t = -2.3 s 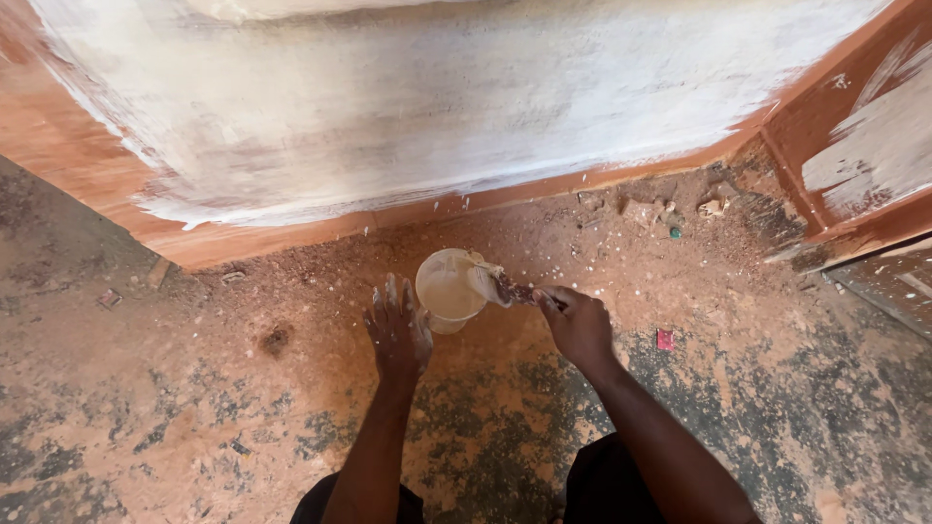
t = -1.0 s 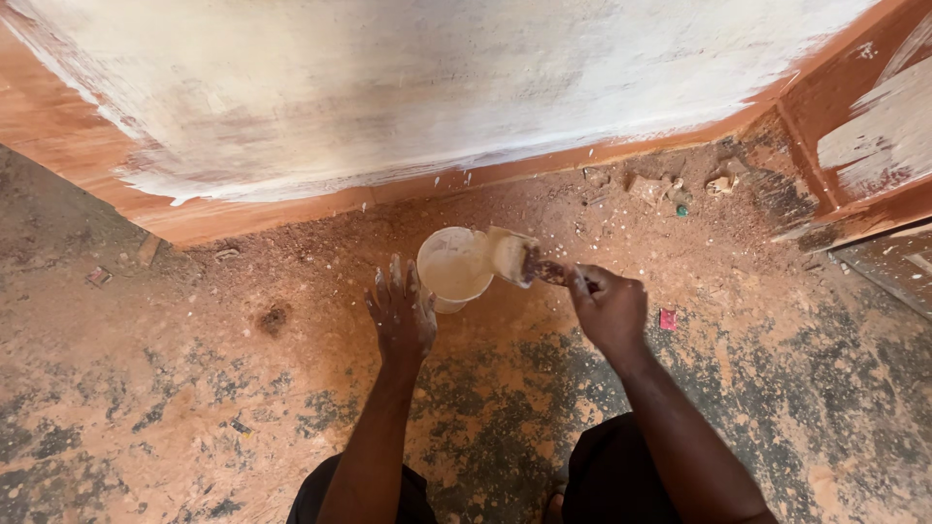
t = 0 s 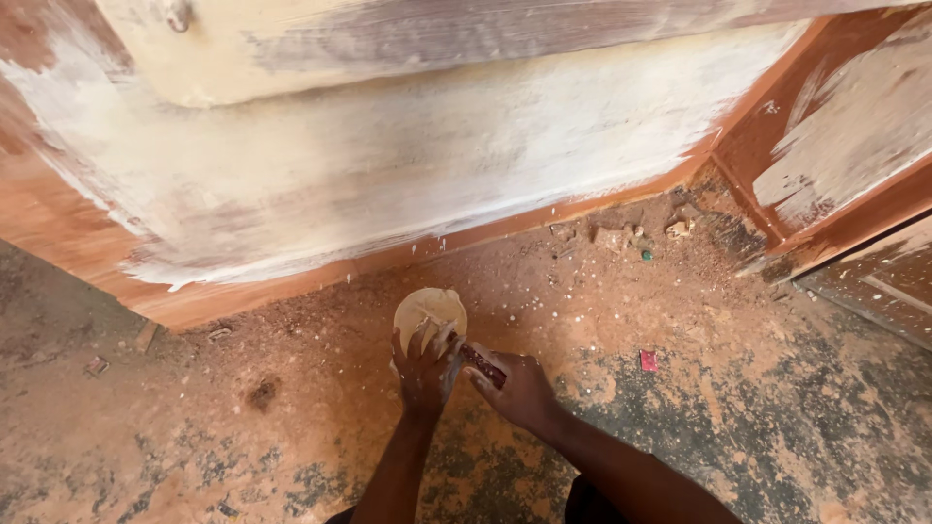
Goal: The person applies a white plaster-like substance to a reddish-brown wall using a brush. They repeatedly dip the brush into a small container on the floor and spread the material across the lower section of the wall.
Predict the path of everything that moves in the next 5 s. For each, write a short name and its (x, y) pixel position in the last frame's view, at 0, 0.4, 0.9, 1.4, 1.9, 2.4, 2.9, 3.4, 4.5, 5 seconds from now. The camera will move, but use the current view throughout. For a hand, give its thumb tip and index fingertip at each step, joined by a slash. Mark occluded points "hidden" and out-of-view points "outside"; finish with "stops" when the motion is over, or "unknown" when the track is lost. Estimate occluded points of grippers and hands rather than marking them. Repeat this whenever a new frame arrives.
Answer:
paintbrush with dark red handle: (465, 352) (463, 346) (556, 183) (372, 192) (493, 123) (606, 114) (297, 192) (581, 133) (466, 179) (514, 187)
left hand: (464, 346)/(464, 324) (464, 342)/(459, 316) (468, 299)/(424, 238) (406, 297)/(343, 241) (387, 320)/(331, 271) (430, 300)/(369, 246) (400, 327)/(334, 290) (411, 319)/(352, 264) (378, 303)/(313, 260) (402, 300)/(340, 256)
right hand: (471, 376)/(475, 344) (475, 350)/(466, 336) (566, 209)/(563, 193) (362, 176)/(356, 144) (520, 117)/(502, 112) (624, 120)/(614, 103) (327, 198)/(316, 171) (614, 138)/(600, 129) (496, 187)/(485, 182) (541, 192)/(511, 190)

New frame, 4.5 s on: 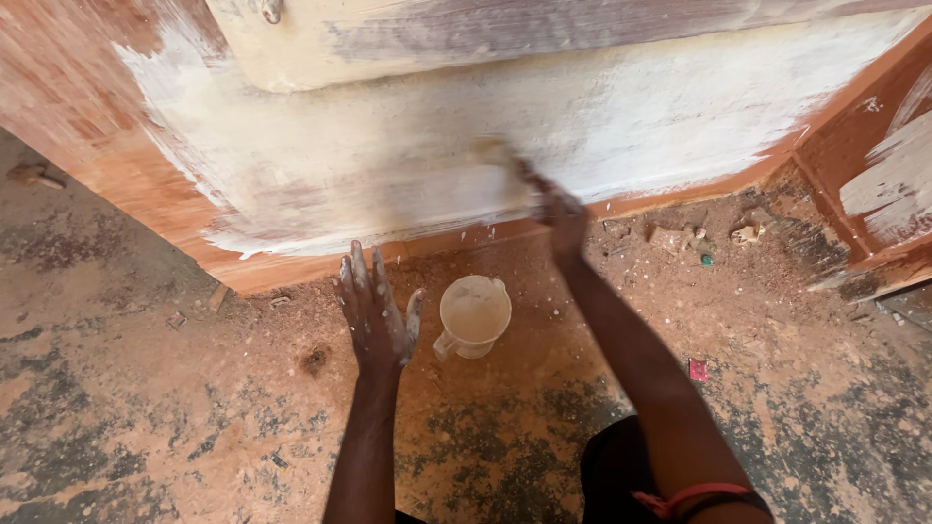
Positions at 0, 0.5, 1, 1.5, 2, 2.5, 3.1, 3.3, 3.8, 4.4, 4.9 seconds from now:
paintbrush with dark red handle: (521, 169) (570, 180) (401, 216) (648, 192) (412, 200) (580, 146) (452, 139) (379, 149) (652, 83) (433, 123) (480, 112)
left hand: (426, 285)/(370, 239) (449, 284)/(395, 237) (451, 283)/(396, 239) (449, 289)/(399, 243) (437, 276)/(377, 240) (431, 277)/(375, 237) (441, 272)/(380, 234) (438, 274)/(378, 233) (442, 276)/(386, 232) (447, 273)/(386, 230) (441, 273)/(371, 222)
right hand: (551, 179)/(540, 173) (598, 186)/(566, 183) (419, 215)/(406, 224) (659, 206)/(657, 196) (428, 213)/(425, 193) (615, 156)/(603, 148) (477, 167)/(457, 147) (410, 171)/(403, 152) (699, 94)/(680, 87) (448, 134)/(435, 116) (522, 116)/(510, 111)

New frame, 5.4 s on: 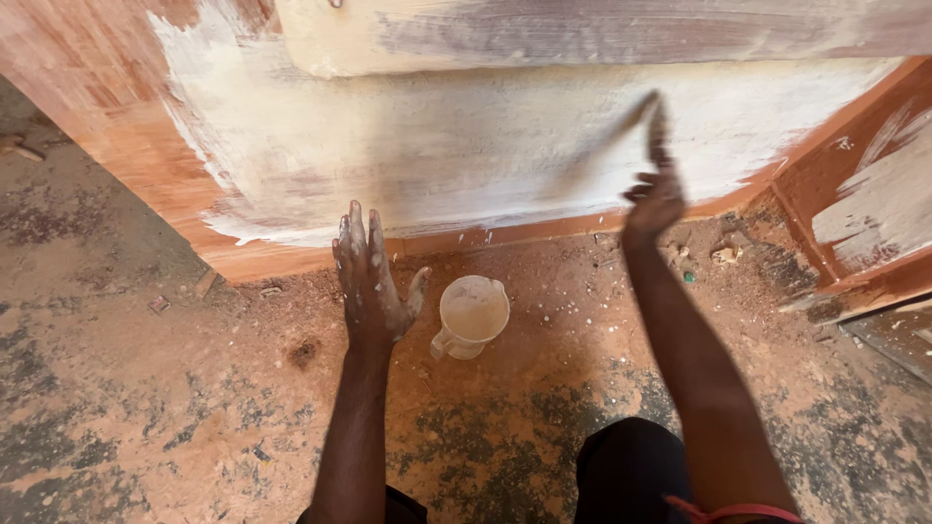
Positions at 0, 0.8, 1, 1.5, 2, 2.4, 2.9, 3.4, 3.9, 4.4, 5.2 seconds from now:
paintbrush with dark red handle: (658, 143) (528, 182) (624, 185) (463, 195) (502, 193) (609, 201) (408, 217) (479, 281) (471, 304) stops
left hand: (432, 264)/(372, 206) (435, 282)/(386, 225) (440, 287)/(396, 228) (442, 280)/(397, 221) (425, 272)/(382, 220) (434, 277)/(393, 222) (434, 291)/(413, 248) (489, 325)/(492, 285) (482, 322)/(477, 305) (474, 330)/(474, 314) (478, 307)/(474, 303)
right hand: (673, 156)/(661, 139) (557, 185)/(540, 179) (643, 199)/(639, 186) (468, 209)/(452, 218) (537, 198)/(520, 199) (622, 208)/(616, 187) (436, 233)/(426, 241) (503, 316)/(500, 293) (522, 316)/(513, 309) (517, 302)/(511, 302) (495, 303)/(514, 253)

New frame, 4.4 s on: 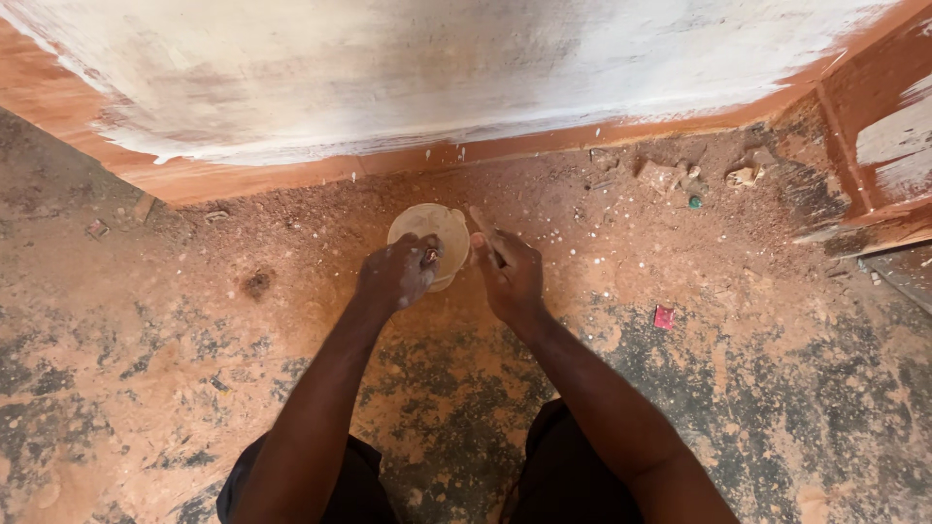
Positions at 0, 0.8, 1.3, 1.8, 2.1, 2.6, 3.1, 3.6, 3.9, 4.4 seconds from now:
paintbrush with dark red handle: (431, 249) (436, 241) (423, 239) (396, 237) (395, 230) (398, 217) (406, 215) (411, 219) (411, 230) (398, 236)
left hand: (435, 264)/(437, 246) (444, 237)/(441, 232) (443, 241)/(425, 237) (408, 236)/(392, 238) (411, 224)/(393, 229) (406, 212)/(384, 207) (414, 214)/(395, 203) (419, 221)/(402, 209) (412, 231)/(404, 220) (407, 237)/(402, 243)
right hand: (476, 238)/(472, 236) (456, 235)/(475, 179) (460, 231)/(479, 178) (460, 234)/(477, 180) (462, 235)/(479, 182) (451, 237)/(464, 186) stops

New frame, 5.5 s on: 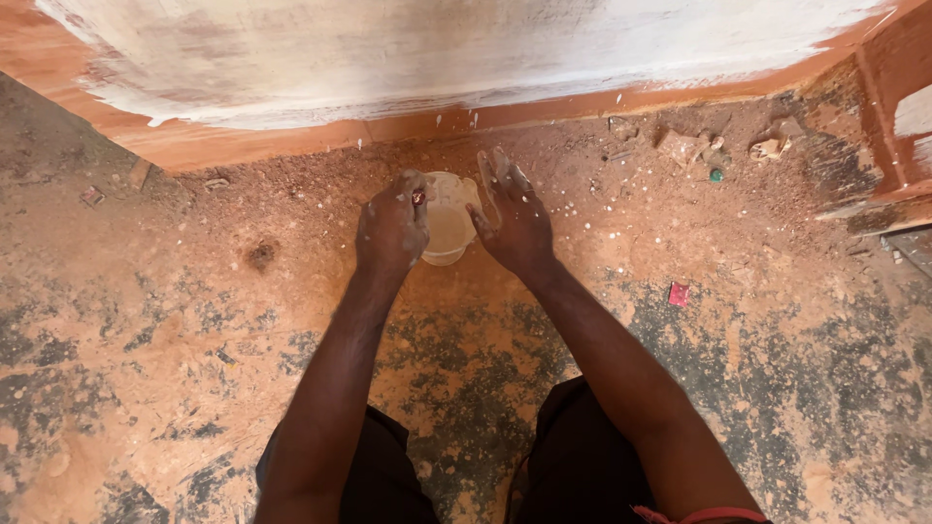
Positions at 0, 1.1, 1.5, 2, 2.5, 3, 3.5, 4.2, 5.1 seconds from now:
paintbrush with dark red handle: (421, 201) (434, 217) (437, 217) (420, 199) (382, 130) (258, 82) (201, 86) (288, 74) (418, 105)
left hand: (422, 193)/(423, 187) (453, 219)/(437, 206) (451, 229)/(449, 201) (421, 223)/(420, 196) (388, 152)/(388, 134) (262, 90)/(268, 77) (214, 100)/(216, 87) (282, 74)/(295, 61) (422, 111)/(416, 79)
right hand: (470, 209)/(484, 155) (448, 222)/(452, 215) (447, 236)/(449, 219) (456, 231)/(461, 180) (432, 168)/(425, 122) (434, 138)/(423, 82) (427, 105)/(424, 44) (423, 102)/(418, 39) (432, 108)/(429, 44)

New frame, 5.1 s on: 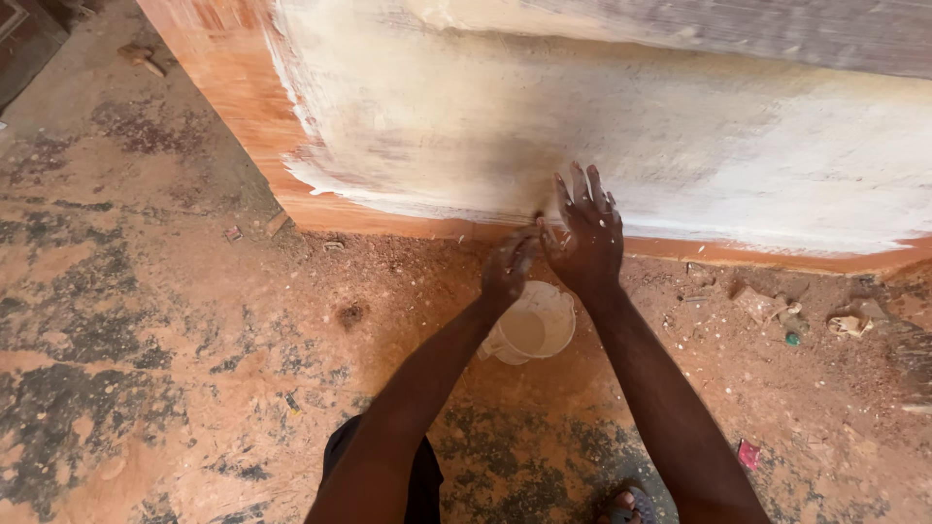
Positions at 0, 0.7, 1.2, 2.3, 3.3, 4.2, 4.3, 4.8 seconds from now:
paintbrush with dark red handle: (539, 221) (342, 206) (502, 219) (394, 212) (352, 201) (482, 165) (439, 152) (313, 130)
left hand: (542, 227)/(542, 201) (351, 193)/(353, 184) (519, 209)/(523, 191) (406, 199)/(389, 181) (356, 194)/(359, 181) (480, 171)/(491, 172) (432, 151)/(442, 144) (345, 131)/(332, 118)
right hand: (543, 224)/(556, 177) (549, 231)/(564, 185) (557, 217)/(575, 172) (546, 235)/(573, 173) (535, 235)/(561, 171) (553, 204)/(591, 153) (553, 207)/(591, 156) (544, 205)/(581, 153)

